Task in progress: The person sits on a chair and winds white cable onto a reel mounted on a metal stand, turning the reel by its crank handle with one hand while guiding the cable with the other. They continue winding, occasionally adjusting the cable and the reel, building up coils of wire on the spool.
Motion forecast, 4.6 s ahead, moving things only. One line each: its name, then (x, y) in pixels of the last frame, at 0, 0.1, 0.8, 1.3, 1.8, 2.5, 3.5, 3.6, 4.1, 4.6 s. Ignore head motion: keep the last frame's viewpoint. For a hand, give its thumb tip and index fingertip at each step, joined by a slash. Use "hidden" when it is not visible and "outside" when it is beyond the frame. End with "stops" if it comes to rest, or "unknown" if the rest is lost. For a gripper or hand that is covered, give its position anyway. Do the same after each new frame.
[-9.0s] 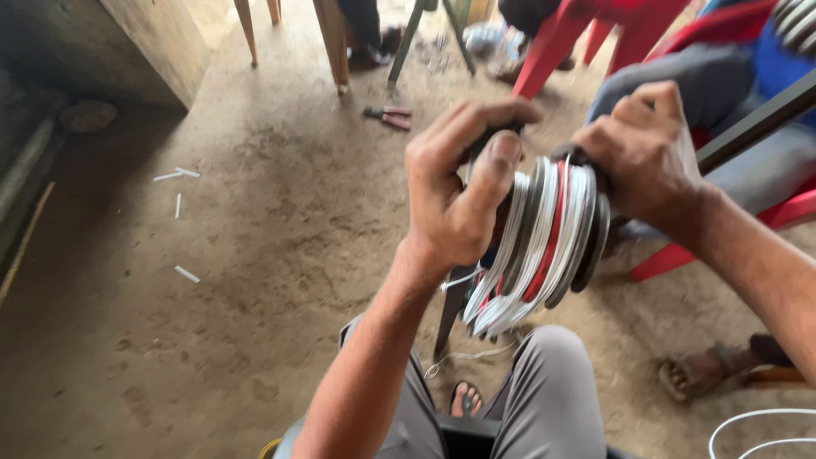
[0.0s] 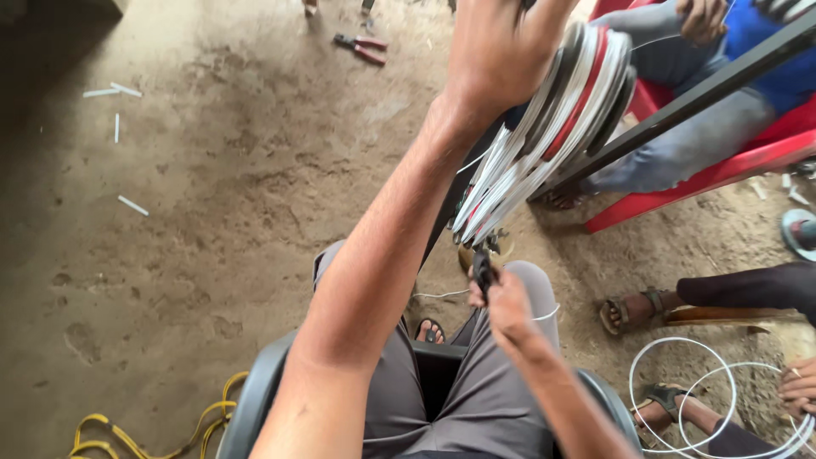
metal winding stand with reel of coiled wire: (561, 128) (556, 126) (553, 138) (520, 117) (543, 131) (543, 120) (521, 106) (520, 106) (547, 133) (564, 154)
dark cloth rag: (482, 270) (492, 276) (481, 263) (474, 255) (665, 209) hidden (450, 267) (452, 278) (653, 263) hidden
white cable: (548, 315) (670, 341) (626, 271) (571, 263) (585, 199) hidden (611, 273) (592, 328) (576, 234) hidden
left hand: outside outside outside outside/(489, 6) outside (510, 28)/outside outside outside outside (545, 19)/(561, 18)
right hand: (479, 284)/(465, 279) (506, 281)/(487, 284) (537, 146)/(537, 117) (470, 263)/(462, 253) (696, 205)/(653, 179) (503, 132)/(502, 114) (457, 268)/(460, 271) (462, 280)/(464, 279) (679, 228)/(650, 208) (535, 164)/(535, 136)

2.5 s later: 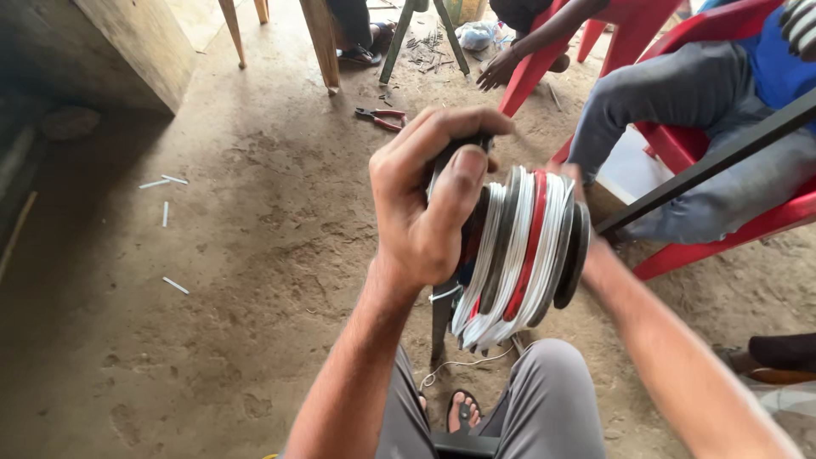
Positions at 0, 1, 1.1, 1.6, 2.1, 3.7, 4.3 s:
metal winding stand with reel of coiled wire: (516, 252) (502, 224) (503, 220) (534, 246) (548, 277) hidden (445, 252)
dark cloth rag: hidden (473, 343) (473, 358) (675, 378) hidden (517, 338) (519, 325)
white cable: hidden (651, 349) (635, 417) (584, 340) hidden outside (668, 450)
left hand: (470, 175)/(490, 138) (438, 84)/(462, 111) (452, 74)/(460, 113) (498, 111)/(521, 96) (508, 156)/(527, 148) unknown
right hand: (512, 208)/(508, 191) (480, 345)/(483, 347) (484, 360)/(487, 359) (699, 340)/(662, 314) (543, 247)/(541, 217) (511, 364)/(508, 323) (526, 326)/(520, 318)

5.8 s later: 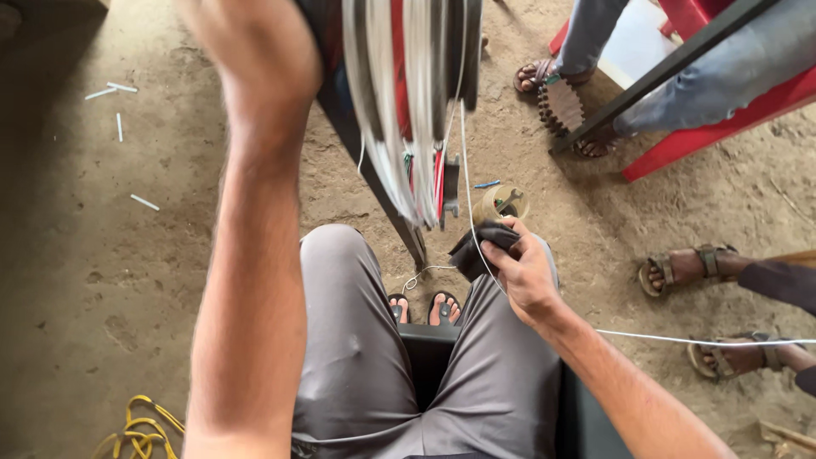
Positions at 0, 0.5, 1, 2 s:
metal winding stand with reel of coiled wire: hidden hidden (402, 29) (446, 51)
dark cloth rag: (482, 249) (488, 248) (494, 263) (478, 239)
white cable: (631, 335) (670, 343) (472, 173) (666, 291)
right hand: (484, 247)/(488, 232) (495, 244)/(498, 230) (501, 262)/(495, 246) (488, 237)/(486, 227)

